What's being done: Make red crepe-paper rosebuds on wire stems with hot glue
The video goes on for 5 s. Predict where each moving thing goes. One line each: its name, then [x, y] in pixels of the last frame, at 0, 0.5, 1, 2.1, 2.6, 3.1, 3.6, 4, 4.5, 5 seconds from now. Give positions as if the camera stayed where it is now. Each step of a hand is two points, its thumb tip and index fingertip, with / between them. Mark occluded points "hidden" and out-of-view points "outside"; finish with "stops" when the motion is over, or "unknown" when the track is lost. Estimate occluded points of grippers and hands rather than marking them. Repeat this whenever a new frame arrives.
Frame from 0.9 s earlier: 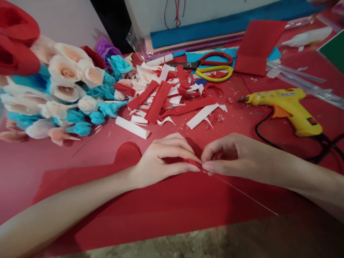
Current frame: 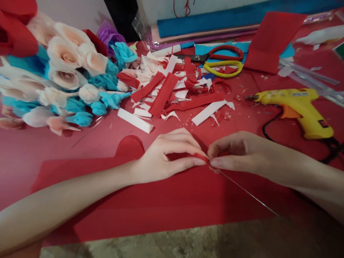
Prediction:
right hand: [208, 164]/[210, 170] [205, 166]/[210, 174] [226, 164]/[227, 167] [210, 165]/[206, 163] [216, 143]/[211, 149] [218, 138]/[220, 152] [221, 147]/[216, 152] [221, 149]/[216, 148] [218, 155]/[211, 154] [218, 149]/[213, 152]

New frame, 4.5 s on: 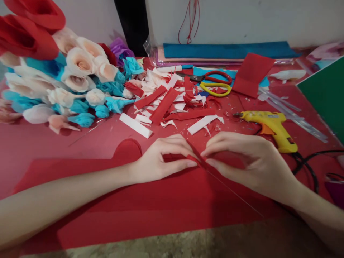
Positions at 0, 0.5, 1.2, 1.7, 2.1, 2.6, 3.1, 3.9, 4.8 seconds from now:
right hand: [209, 160]/[204, 159] [209, 155]/[205, 157] [204, 163]/[200, 159] [203, 163]/[201, 164] [211, 154]/[210, 156] [205, 164]/[204, 167] [210, 154]/[208, 155] [209, 154]/[205, 158] [212, 143]/[209, 146]

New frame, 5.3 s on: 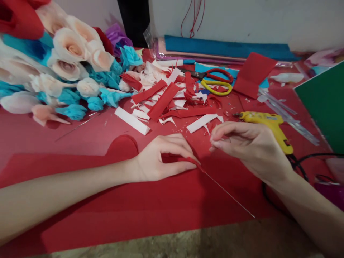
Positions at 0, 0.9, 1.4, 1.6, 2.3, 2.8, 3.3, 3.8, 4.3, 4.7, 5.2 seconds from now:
red crepe-paper rosebud on wire stem: [200, 167] [199, 155] [197, 151] [198, 152] [190, 143] [190, 143] [190, 138] [191, 133] [195, 143] [199, 138] [233, 114]
left hand: [195, 166]/[202, 168] [192, 152]/[197, 154] [192, 150]/[193, 153] [192, 150]/[192, 150] [185, 139]/[181, 144] [185, 140]/[182, 145] [182, 134]/[182, 138] [183, 127]/[185, 133] [193, 141]/[188, 145] [193, 129]/[189, 133] [205, 160]/[207, 155]
right hand: [215, 144]/[216, 141] [247, 109]/[241, 114] [202, 159]/[195, 157] [206, 157]/[199, 160] [221, 141]/[223, 140] [223, 134]/[219, 141] [223, 140]/[216, 147] [218, 137]/[213, 136] [217, 133]/[227, 154] [207, 162]/[201, 173] [206, 154]/[207, 170]

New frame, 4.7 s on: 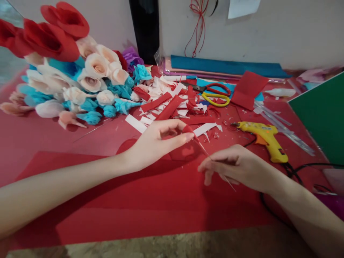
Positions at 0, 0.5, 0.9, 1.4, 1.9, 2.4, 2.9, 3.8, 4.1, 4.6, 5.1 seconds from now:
red crepe-paper rosebud on wire stem: [199, 143] [227, 123] [247, 137] [251, 137] [247, 138] [250, 131] [252, 132] [255, 137] [255, 133] [251, 127] [228, 131]
left hand: [194, 135]/[190, 139] [203, 162]/[206, 157] [201, 165]/[197, 170] [199, 160]/[193, 169] [198, 167]/[193, 176] [184, 140]/[179, 148] [200, 154]/[201, 156] [197, 160]/[193, 163] [192, 150]/[190, 154] [179, 129]/[181, 125] [179, 129]/[186, 126]
right hand: [206, 164]/[201, 174] [205, 157]/[205, 172] [199, 168]/[200, 181] [200, 168]/[205, 182] [198, 171]/[204, 185] [205, 157]/[205, 173] [203, 156]/[203, 170] [200, 165]/[210, 180] [206, 155]/[208, 171] [216, 142]/[209, 160] [208, 141]/[205, 162]

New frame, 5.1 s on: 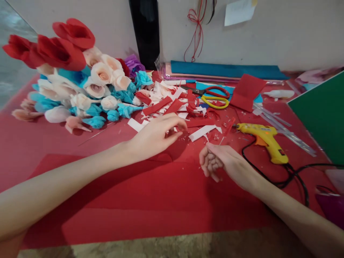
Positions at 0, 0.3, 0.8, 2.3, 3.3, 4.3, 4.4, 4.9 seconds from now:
red crepe-paper rosebud on wire stem: [226, 133] [252, 130] [258, 131] [230, 143] [228, 139] [211, 184] [212, 188] [212, 194]
left hand: [179, 132]/[186, 129] [188, 161]/[184, 156] [187, 174]/[184, 164] [169, 218]/[180, 207] [200, 149]/[202, 151] [207, 180]/[221, 175] [205, 180]/[222, 180] [202, 181]/[220, 183]
right hand: [207, 143]/[205, 163] [219, 134]/[208, 153] [221, 132]/[208, 148] [205, 154]/[194, 172] [208, 158]/[203, 181] [203, 170]/[202, 184] [201, 172]/[198, 184] [199, 175]/[195, 185]

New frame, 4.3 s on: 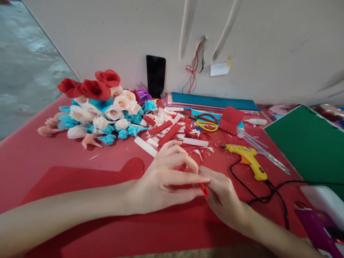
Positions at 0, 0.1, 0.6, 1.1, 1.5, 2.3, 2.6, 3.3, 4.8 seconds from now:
red crepe-paper rosebud on wire stem: [204, 189] [205, 192] [204, 197] [204, 194] [203, 190] [203, 188] [195, 188] [194, 180] [197, 175]
left hand: [201, 185]/[209, 181] [199, 185]/[210, 184] [197, 186]/[209, 187] [199, 188]/[210, 186] [200, 187]/[208, 182] [199, 184]/[207, 170] [196, 184]/[206, 182] [200, 186]/[205, 181] [202, 183]/[203, 175]
right hand: [198, 180]/[197, 191] [197, 182]/[194, 192] [195, 185]/[193, 193] [194, 184]/[189, 188] [195, 181]/[190, 183] [203, 176]/[196, 179] [202, 182]/[197, 188] [204, 182]/[205, 200] [209, 183]/[205, 185]

